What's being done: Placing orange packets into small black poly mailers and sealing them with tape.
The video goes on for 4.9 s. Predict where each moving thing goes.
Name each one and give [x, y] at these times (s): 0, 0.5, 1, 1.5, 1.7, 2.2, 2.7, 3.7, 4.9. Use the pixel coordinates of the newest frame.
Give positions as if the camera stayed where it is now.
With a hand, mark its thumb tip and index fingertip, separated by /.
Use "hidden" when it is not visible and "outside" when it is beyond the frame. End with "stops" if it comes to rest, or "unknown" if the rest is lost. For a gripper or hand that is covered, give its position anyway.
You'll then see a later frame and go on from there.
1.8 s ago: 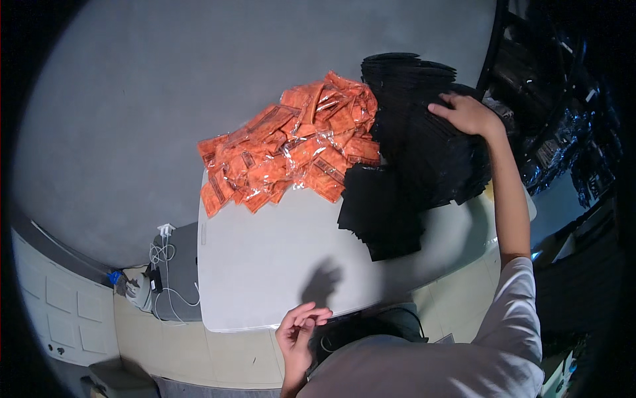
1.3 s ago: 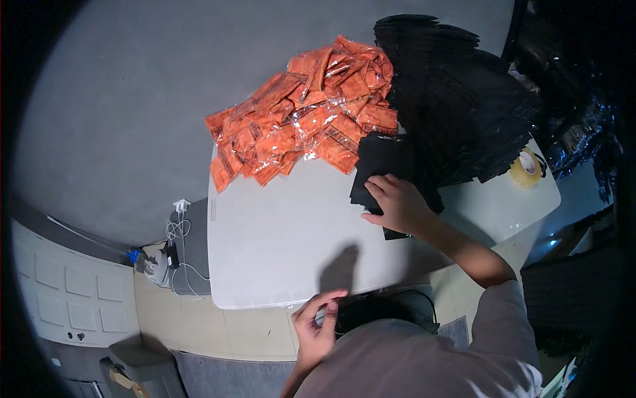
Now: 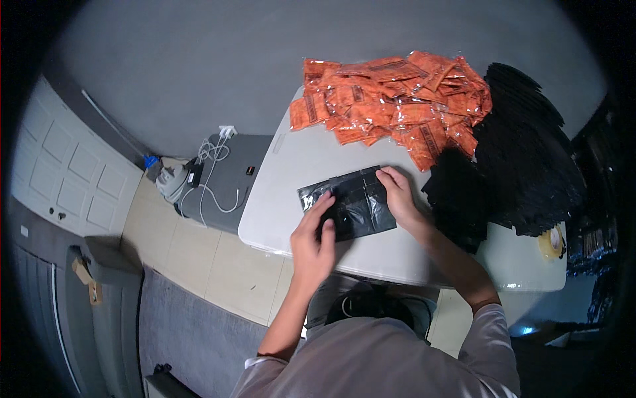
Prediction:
small black poly mailer: [350, 204] [339, 192] [342, 210] [347, 211] [311, 192] [289, 184] stops
orange packet in clear wrap: hidden hidden hidden [369, 71] [360, 73] [347, 182] [339, 185] [356, 206] [363, 201]
left hand: [328, 222]/[328, 200] [308, 188]/[301, 153] [335, 229]/[335, 207] [353, 215]/[347, 186] [317, 197]/[306, 171] [382, 181]/[364, 159] [381, 186]/[358, 161] [349, 252]/[350, 239] [354, 214]/[351, 187]
right hand: [376, 172]/[372, 175] [372, 172]/[372, 169] [375, 218]/[372, 210] [374, 69]/[374, 63] [380, 70]/[369, 61] [353, 200]/[342, 174] [347, 199]/[336, 174] [360, 208]/[360, 195] [385, 207]/[385, 199]

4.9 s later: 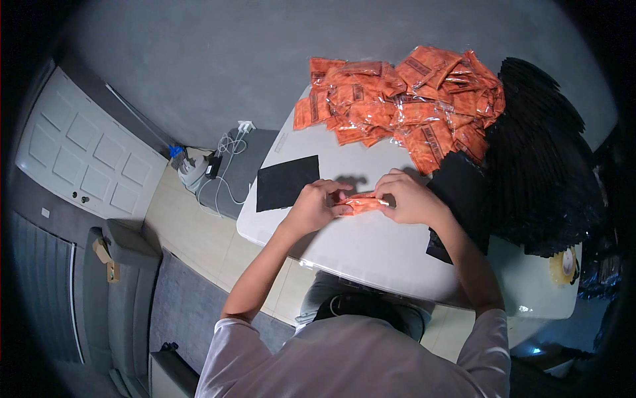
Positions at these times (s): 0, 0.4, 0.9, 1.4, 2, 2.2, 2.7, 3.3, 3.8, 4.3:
small black poly mailer: [288, 181] [288, 181] [288, 181] [292, 180] [293, 179] [293, 180] [300, 181] [309, 183] [307, 178] [330, 171]
orange packet in clear wrap: [361, 203] [364, 189] [381, 182] [383, 183] [379, 182] [378, 182] [368, 174] [349, 179] [353, 188] [368, 187]
left hand: [350, 216]/[349, 188] [323, 183]/[316, 182] [318, 186]/[306, 180] [321, 183]/[312, 174] [324, 185]/[316, 178] [321, 184]/[314, 180] [315, 178]/[309, 181] [313, 169]/[311, 168] [327, 164]/[325, 161] [351, 165]/[347, 162]
right hand: [384, 211]/[384, 203] [378, 194]/[380, 185] [392, 188]/[397, 177] [395, 192]/[401, 183] [389, 192]/[397, 185] [388, 190]/[397, 185] [382, 181]/[382, 173] [370, 190]/[369, 177] [376, 205]/[362, 192] [375, 193]/[369, 180]

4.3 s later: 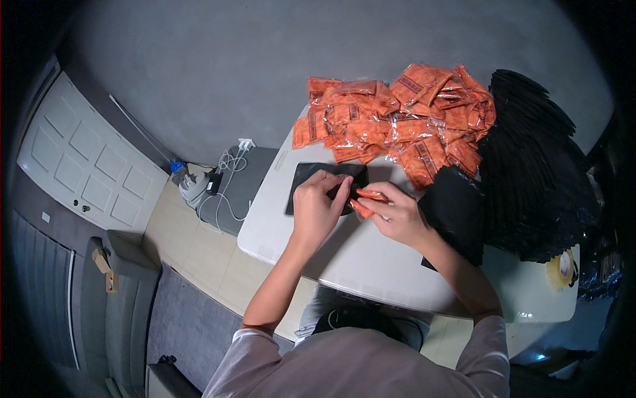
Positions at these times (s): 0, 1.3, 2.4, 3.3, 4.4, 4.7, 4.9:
small black poly mailer: [326, 187] [355, 210] [364, 202] [362, 218] [351, 226] [342, 234] [341, 234]
orange packet in clear wrap: [363, 202] [371, 203] [383, 191] [361, 198] [355, 205] stops
left hand: [347, 181]/[343, 179] [342, 203]/[344, 190] [355, 184]/[350, 186] [352, 204]/[348, 200] [340, 213]/[336, 210] [338, 212]/[330, 209] [338, 211]/[330, 209]
right hand: [370, 208]/[364, 195] [369, 206]/[369, 200] [377, 196]/[376, 192] [373, 207]/[376, 192] [377, 203]/[374, 196] [376, 211]/[374, 205] [375, 210]/[377, 206]

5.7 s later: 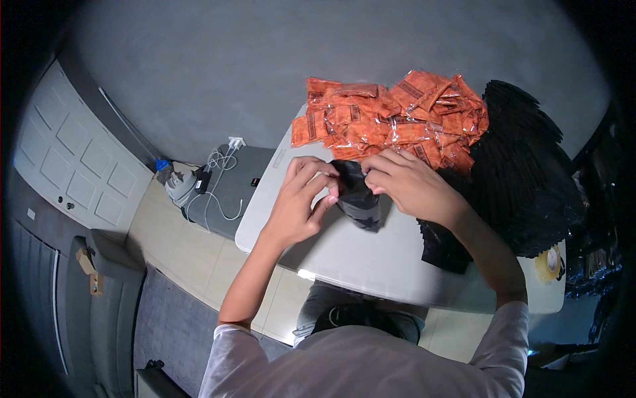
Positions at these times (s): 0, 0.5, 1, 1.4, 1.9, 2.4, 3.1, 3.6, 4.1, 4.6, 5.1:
small black poly mailer: [358, 196] [362, 214] [358, 212] [359, 201] [359, 223] [362, 223] [365, 224] [365, 224] [365, 224] [367, 224] [364, 218]
left hand: [331, 197]/[327, 189] [327, 266]/[336, 255] [348, 258]/[356, 246] [346, 249]/[349, 240] [367, 279]/[357, 261] [354, 284]/[352, 263] [353, 250]/[348, 239] [346, 253]/[342, 243] [328, 223]/[321, 222] [331, 224]/[331, 212] [331, 206]/[340, 202]
right hand: [376, 186]/[376, 182] [395, 236]/[395, 233] [372, 193]/[379, 192] [374, 180]/[371, 185] [348, 214]/[348, 186] [353, 192]/[359, 192] [353, 219]/[354, 193] [346, 227]/[338, 204] [341, 237]/[338, 206] [355, 268]/[367, 261] [357, 258]/[372, 254]

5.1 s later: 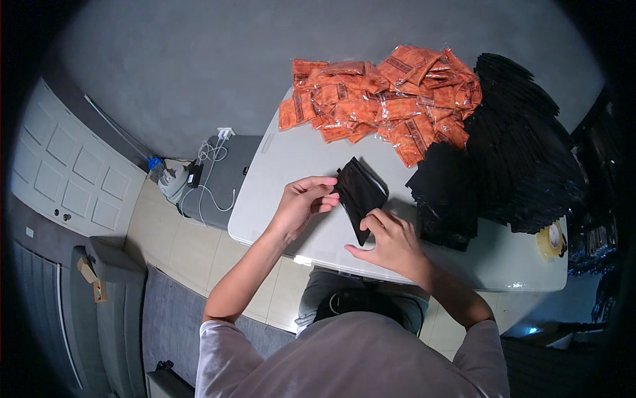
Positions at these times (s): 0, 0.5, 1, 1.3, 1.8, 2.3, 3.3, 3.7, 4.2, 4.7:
small black poly mailer: [361, 197] [357, 197] [343, 178] [347, 169] [347, 205] [345, 199] [340, 205] [332, 190] [335, 204] [334, 201]
left hand: [325, 186]/[334, 182] [339, 197]/[331, 176] [320, 161]/[309, 157] [322, 156]/[310, 153] [319, 191]/[315, 180] [320, 191]/[321, 174] [337, 188]/[326, 161] [318, 174]/[310, 167] [321, 182]/[314, 178] [317, 182]/[310, 175]
right hand: [355, 240]/[371, 234] [372, 189]/[388, 181] [358, 160]/[380, 151] [357, 145]/[370, 141] [339, 193]/[347, 181] [336, 219]/[336, 190] [334, 189]/[346, 165] [344, 161]/[342, 161] [349, 178]/[348, 177] [350, 175]/[353, 164]

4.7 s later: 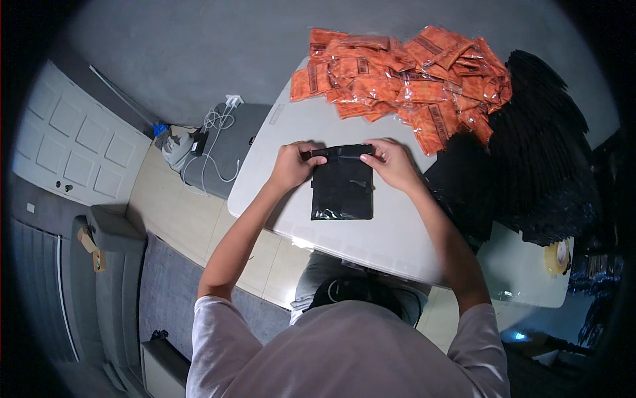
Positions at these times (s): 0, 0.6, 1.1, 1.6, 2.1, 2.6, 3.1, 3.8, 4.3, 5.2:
small black poly mailer: [342, 183] [344, 191] [340, 195] stops
left hand: [325, 161]/[318, 153] [319, 172]/[323, 164] [329, 180]/[339, 162] [329, 182]/[333, 171] [347, 181]/[345, 144] [338, 188]/[333, 157] [328, 188]/[329, 158] [332, 185]/[330, 166] [328, 185]/[327, 168] [253, 229]/[260, 231]
right hand: [361, 157]/[366, 145] [371, 166]/[364, 163] [368, 176]/[359, 174] [341, 161]/[351, 166] [351, 173]/[352, 172] [346, 172]/[349, 172] [342, 177]/[347, 170] [346, 189]/[349, 172] [361, 199]/[353, 182] [360, 201]/[354, 182]

